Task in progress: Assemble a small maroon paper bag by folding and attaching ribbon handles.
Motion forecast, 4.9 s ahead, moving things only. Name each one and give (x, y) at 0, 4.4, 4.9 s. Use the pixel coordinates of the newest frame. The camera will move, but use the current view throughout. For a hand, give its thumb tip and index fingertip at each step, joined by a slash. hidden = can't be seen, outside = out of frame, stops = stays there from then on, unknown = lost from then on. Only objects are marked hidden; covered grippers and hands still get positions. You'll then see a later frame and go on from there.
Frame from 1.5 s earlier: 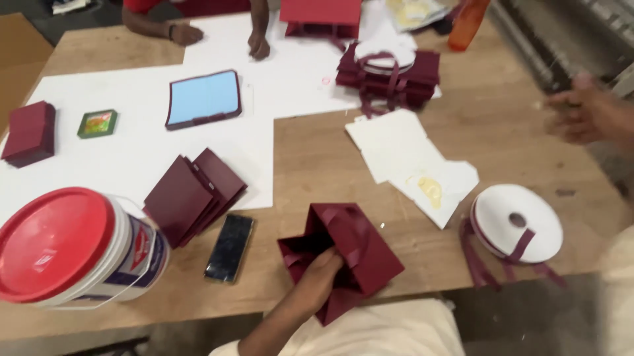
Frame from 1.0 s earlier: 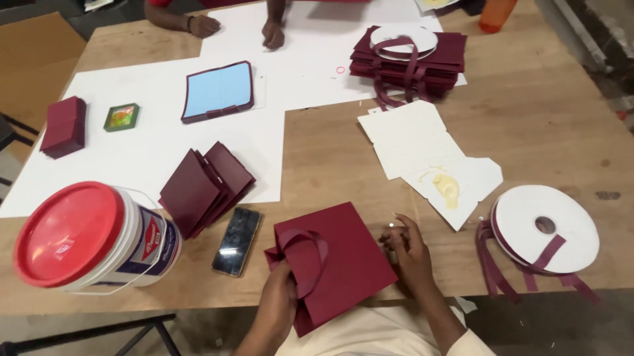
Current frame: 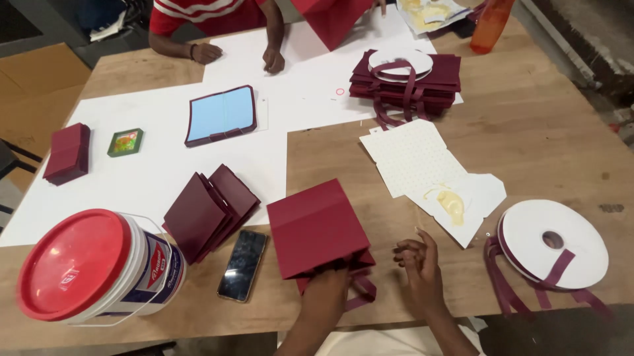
small maroon paper bag with ribbon handles: (319, 237) (332, 263) (332, 263)

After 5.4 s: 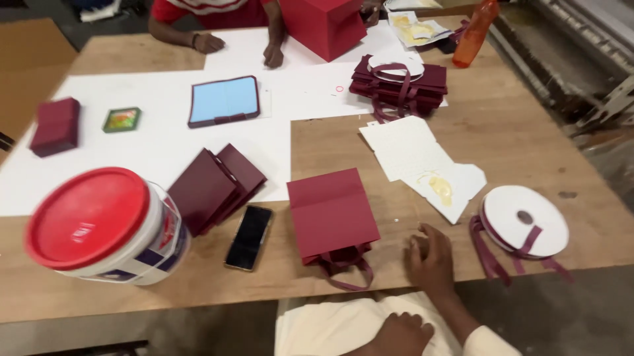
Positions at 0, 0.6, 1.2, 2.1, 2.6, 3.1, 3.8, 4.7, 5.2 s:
small maroon paper bag with ribbon handles: (333, 220) (333, 220) (333, 220) (333, 220) (333, 220) (333, 220) (333, 220) (337, 159) (343, 158)
left hand: (420, 341)/(415, 334) outside/(438, 345) outside (415, 328)/(408, 336) (436, 355)/(442, 306) (402, 339)/(395, 317) (366, 304)/(367, 292) (338, 216)/(331, 207) (338, 208)/(342, 199)
right hand: (416, 243)/(423, 226) (426, 248)/(433, 231) (422, 248)/(429, 231) (418, 245)/(436, 226) (422, 248)/(429, 198) (404, 269)/(387, 253) (413, 247)/(417, 227) (368, 198)/(397, 162) (374, 192)/(395, 160)

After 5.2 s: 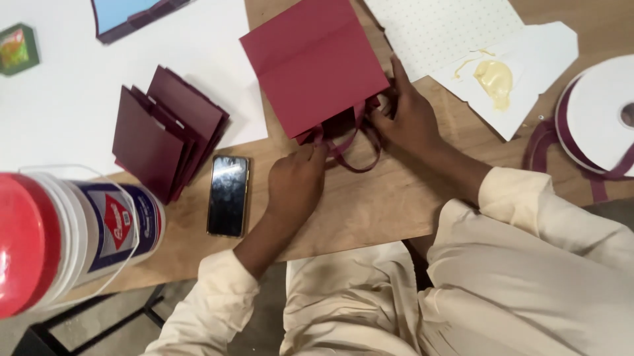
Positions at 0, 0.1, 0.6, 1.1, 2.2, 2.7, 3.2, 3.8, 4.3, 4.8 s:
small maroon paper bag with ribbon handles: (315, 71) (317, 71) (317, 127) (308, 157) (280, 124) (273, 126) (273, 132) (264, 128) (274, 122) (275, 129)
left hand: (315, 162)/(319, 148) (324, 159)/(327, 147) (343, 204)/(344, 194) (332, 186)/(335, 182) (337, 176)/(323, 154) (328, 169)/(311, 142) (331, 170)/(310, 148) (330, 175)/(329, 160) (326, 172)/(327, 161) (325, 184)/(333, 179)
right hand: (370, 116)/(401, 58) (371, 110)/(404, 57) (364, 113)/(405, 24) (351, 146)/(361, 67) (354, 165)/(388, 114) (375, 172)/(389, 128) (382, 168)/(387, 123) (356, 176)/(357, 135) (357, 177)/(350, 151) (347, 177)/(333, 137)

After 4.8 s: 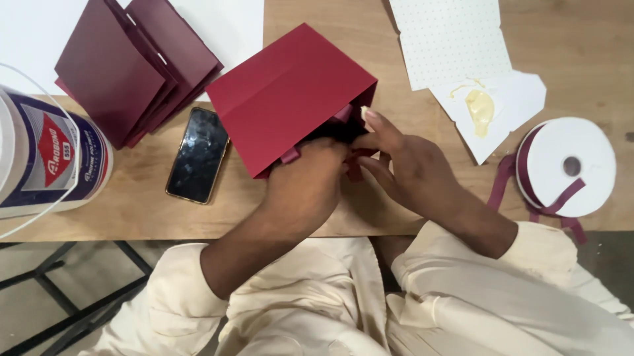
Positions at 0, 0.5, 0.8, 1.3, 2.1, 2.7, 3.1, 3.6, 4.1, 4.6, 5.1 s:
small maroon paper bag with ribbon handles: (294, 101) (322, 87) (327, 87) (332, 93) (332, 96) (321, 83) (319, 81) (323, 82) (325, 81) stops
left hand: (337, 165)/(345, 163) (350, 163)/(344, 154) (353, 160)/(349, 150) (354, 159)/(350, 153) (352, 155)/(345, 153) (352, 151)/(344, 148) (349, 151)/(343, 146) (355, 156)/(348, 149) (359, 156)/(356, 149) stops
right hand: (361, 163)/(371, 115) (360, 164)/(375, 100) (360, 166)/(375, 101) (400, 153)/(423, 98) (481, 147)/(504, 125) (528, 136)/(516, 120) (382, 169)/(376, 125) (365, 158)/(367, 133) (374, 160)/(374, 141) (375, 161)/(372, 136) (374, 162)/(371, 146)

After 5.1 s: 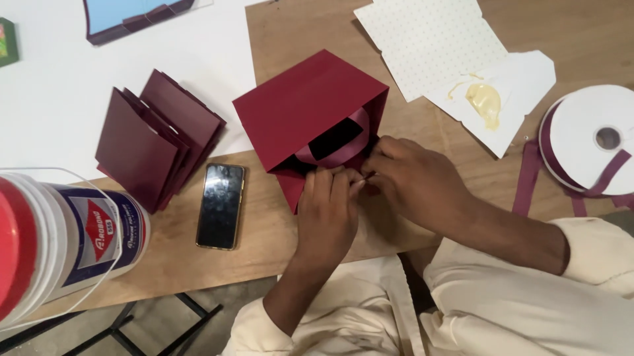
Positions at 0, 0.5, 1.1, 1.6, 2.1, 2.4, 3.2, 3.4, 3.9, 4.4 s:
small maroon paper bag with ribbon handles: (313, 121) (308, 120) (316, 119) (317, 118) (325, 116) (327, 111) (327, 116) (325, 112) (334, 130) (354, 151)
left hand: (360, 183)/(354, 176) (354, 171)/(352, 165) (359, 173)/(350, 171) (356, 165)/(350, 160) (360, 186)/(364, 176) (363, 187)/(366, 176) (362, 195)/(362, 190) (362, 196)/(363, 190) (351, 231)/(353, 200) (319, 214)/(311, 185)
right hand: (374, 185)/(367, 171) (377, 173)/(402, 137) (383, 173)/(409, 113) (381, 173)/(410, 110) (391, 165)/(410, 109) (397, 149)/(420, 93) (380, 152)/(409, 90) (378, 157)/(405, 95) (396, 125)/(399, 62) (405, 122)/(420, 49)

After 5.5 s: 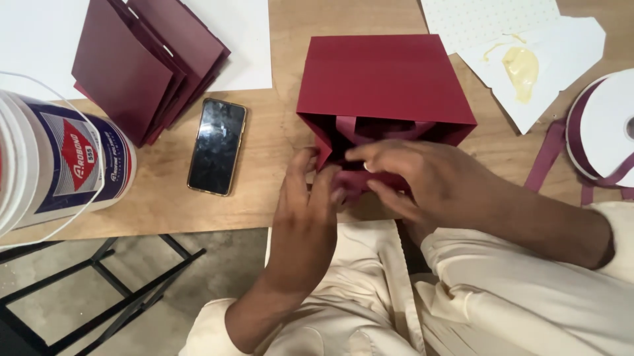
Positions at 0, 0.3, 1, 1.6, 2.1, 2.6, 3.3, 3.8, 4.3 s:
small maroon paper bag with ribbon handles: (381, 107) (382, 93) (386, 93) (394, 101) (392, 102) (388, 106) (390, 107) (401, 103) (379, 110)
left hand: (339, 192)/(333, 165) (340, 189)/(336, 169) (350, 187)/(337, 164) (360, 195)/(366, 199) (362, 196)/(363, 205) (365, 201)/(363, 199) (365, 208)/(360, 202) (373, 208)/(371, 191) (329, 192)/(350, 174)
right hand: (373, 189)/(371, 167) (364, 189)/(367, 142) (361, 186)/(358, 131) (364, 181)/(374, 155) (364, 181)/(371, 154) (364, 190)/(370, 162) (369, 196)/(370, 161) (372, 189)/(373, 160) (375, 196)/(383, 166)

